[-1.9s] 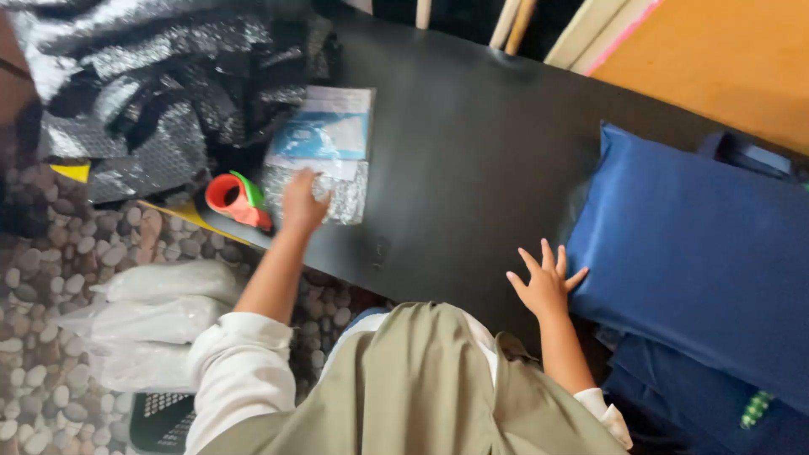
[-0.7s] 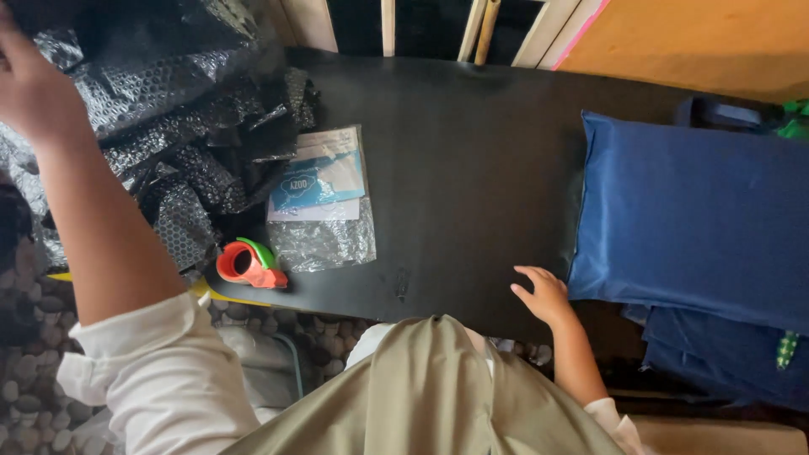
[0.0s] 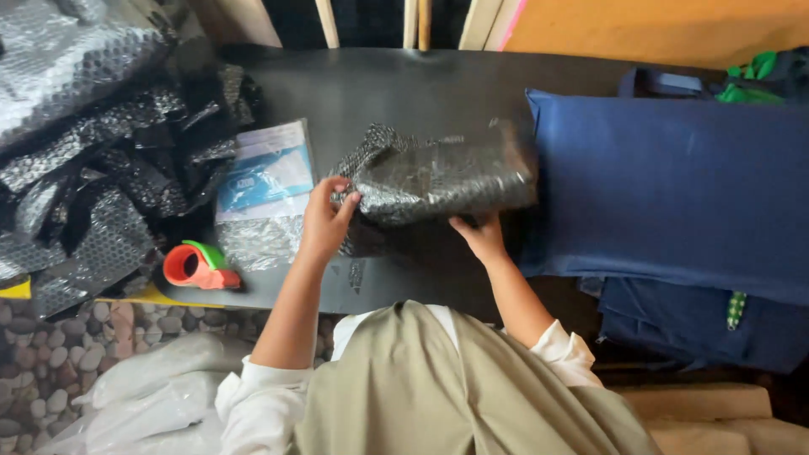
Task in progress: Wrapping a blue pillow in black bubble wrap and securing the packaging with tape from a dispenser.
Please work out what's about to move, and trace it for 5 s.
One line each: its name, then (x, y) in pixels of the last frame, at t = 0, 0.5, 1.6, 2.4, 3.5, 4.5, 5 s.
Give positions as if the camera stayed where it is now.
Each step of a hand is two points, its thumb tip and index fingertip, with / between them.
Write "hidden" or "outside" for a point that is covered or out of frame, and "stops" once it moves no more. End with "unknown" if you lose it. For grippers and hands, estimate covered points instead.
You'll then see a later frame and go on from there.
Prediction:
black bubble wrap sheet: (430, 183) (432, 202) (398, 162) (377, 165) (411, 187) (363, 173) (328, 185)
blue pillow in bag with handles: (676, 192) (676, 192) (676, 192) (676, 192) (706, 188) (582, 204) (594, 204)
left hand: (355, 195)/(345, 184) (372, 241)/(349, 234) (332, 238)/(299, 227) (280, 237)/(267, 221) (370, 246)/(358, 220) (408, 253)/(387, 227) (238, 250)/(225, 239)
right hand: (448, 219)/(478, 189) (498, 223)/(504, 206) (478, 204)/(482, 215) (477, 201)/(478, 195) (565, 224)/(564, 227) (445, 258)/(452, 260) (457, 260)/(468, 263)

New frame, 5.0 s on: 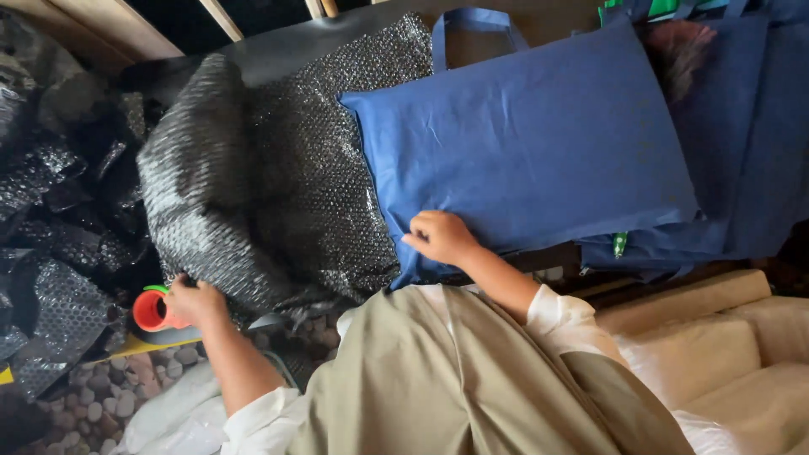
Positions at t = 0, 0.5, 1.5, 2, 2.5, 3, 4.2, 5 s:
black bubble wrap sheet: (272, 190) (276, 186) (471, 135) (533, 99) (368, 172) (345, 176) (598, 109) (598, 109)
blue pillow in bag with handles: (518, 149) (502, 159) (331, 180) (375, 168) (521, 125) (524, 124) (505, 126) (416, 141)
left hand: (198, 282)/(181, 275) (364, 222)/(336, 198) (214, 260)/(202, 260) (255, 245)/(238, 246) (423, 212)/(403, 195) (270, 229)/(226, 222) (408, 216)/(379, 205) (307, 243)/(278, 212)
right hand: (408, 237)/(420, 238) (644, 148)/(677, 150) (495, 172)/(516, 161) (541, 143)/(543, 148) (778, 108)/outside (453, 267)/(417, 236) (660, 123)/(701, 119) (597, 194)/(600, 199)

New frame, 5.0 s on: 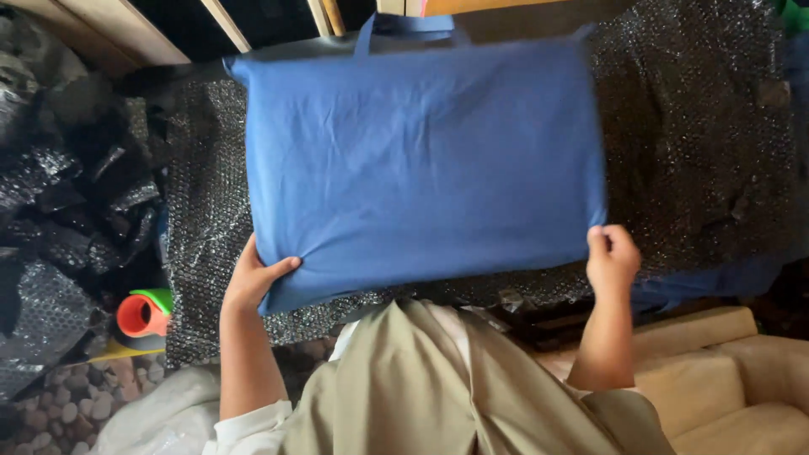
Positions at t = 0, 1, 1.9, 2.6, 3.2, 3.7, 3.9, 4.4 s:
black bubble wrap sheet: (645, 152) (645, 152) (154, 231) (295, 211) (305, 232) (306, 238) (305, 233) (309, 215)
blue pillow in bag with handles: (420, 171) (406, 191) (427, 184) stops
left hand: (303, 261)/(277, 228) (296, 244)/(276, 228) (167, 256)/(161, 245) (360, 256)/(344, 222) (288, 298)/(276, 280) (294, 331)/(282, 320) (282, 325)/(267, 308) (236, 148)/(247, 159)
right hand: (594, 229)/(596, 234) (551, 231)/(551, 236) (412, 249)/(411, 222) (401, 244)/(404, 219) (340, 269)/(334, 220) (342, 276)/(335, 219) (344, 278)/(340, 217) (342, 277)/(339, 214)

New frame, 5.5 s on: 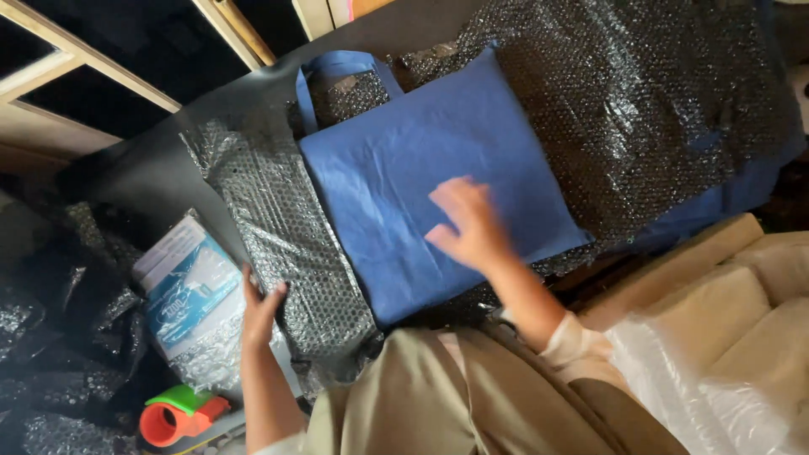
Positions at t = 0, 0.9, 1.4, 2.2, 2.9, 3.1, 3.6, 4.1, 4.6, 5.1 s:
black bubble wrap sheet: (278, 234) (531, 137) (532, 136) (526, 141) (559, 152) (543, 143) (370, 229) (345, 246) stops
blue pillow in bag with handles: (423, 196) (385, 239) (393, 253) (253, 333) stops
left hand: (283, 280)/(243, 265) (260, 335)/(232, 333) (255, 335)/(229, 343) (318, 335)/(261, 321) (345, 324)/(280, 305) (347, 324)/(283, 306) (321, 319)/(299, 306) (318, 340)/(308, 333) (326, 344)/(305, 320) (325, 352)/(300, 318)
right hand: (431, 234)/(430, 200) (481, 189)/(486, 174) (490, 183)/(488, 181) (588, 158)/(619, 143) (697, 117)/(684, 91) (524, 178)/(526, 176) (411, 345)/(390, 348) (443, 383)/(409, 377) (428, 377)/(390, 349) (424, 349)/(404, 329)

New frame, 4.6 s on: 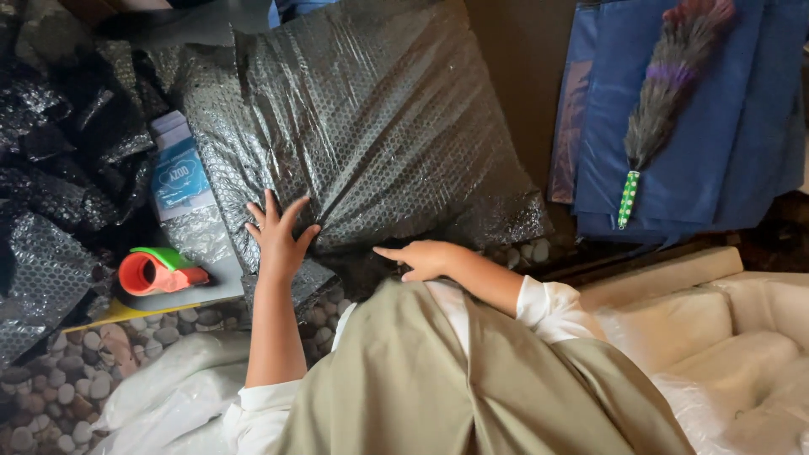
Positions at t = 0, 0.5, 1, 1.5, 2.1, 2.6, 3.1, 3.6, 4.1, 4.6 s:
black bubble wrap sheet: (354, 139) (357, 144) (360, 143) (368, 138) (350, 136) (350, 136) (350, 128) (364, 117) (404, 101) (396, 117)
blue pillow in bag with handles: (291, 9) (291, 9) (291, 9) (291, 9) (291, 9) (291, 9) (291, 9) outside outside outside
left hand: (319, 228)/(305, 198) (315, 236)/(300, 198) (317, 241)/(299, 196) (321, 267)/(298, 198) (273, 211)/(258, 185) (301, 201)/(278, 192) (295, 201)/(277, 202) (296, 196)/(237, 174) (333, 163)/(283, 138) (338, 174)/(313, 147)
right hand: (406, 282)/(376, 249) (412, 242)/(399, 219) (366, 287)/(350, 278) (359, 301)/(339, 287) (441, 158)/(441, 128) (426, 176)/(426, 139) (481, 128)/(502, 92) (484, 134)/(501, 134) (473, 127)/(504, 75) (365, 196)/(352, 158)

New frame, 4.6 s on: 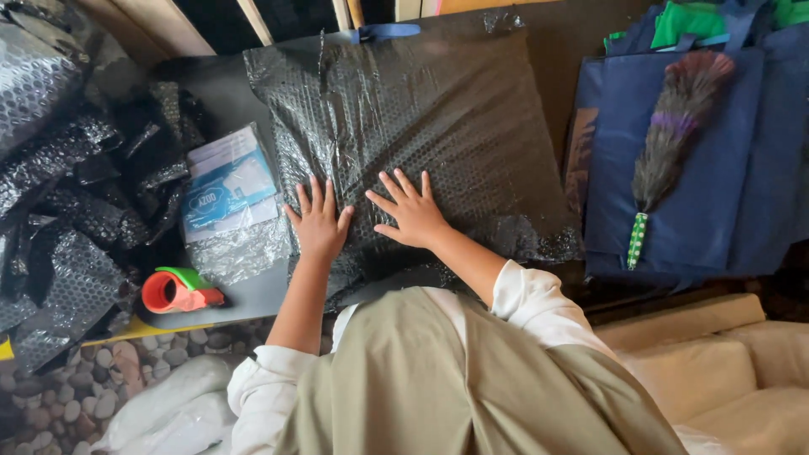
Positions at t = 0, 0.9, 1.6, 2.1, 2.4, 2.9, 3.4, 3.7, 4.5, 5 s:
orange and green tape dispenser: (178, 291) (193, 285) (193, 278) (323, 251) (383, 247) (404, 259) (400, 266) (407, 277) (408, 269) (412, 266)
left hand: (353, 208)/(331, 181) (199, 288)/(170, 268) (196, 299)/(182, 285) (327, 260)/(318, 253) (386, 291)/(368, 250) (407, 287)/(384, 272) (385, 285)/(382, 289) (386, 292)/(389, 299) (398, 286)/(400, 292) (404, 282)/(401, 286)
right hand: (376, 229)/(366, 193) (376, 231)/(370, 195) (396, 231)/(391, 197) (361, 268)/(357, 212) (392, 251)/(394, 208) (418, 296)/(411, 232) (456, 246)/(442, 225) (443, 252)/(434, 235) (428, 252)/(430, 252) (437, 260)/(441, 262)

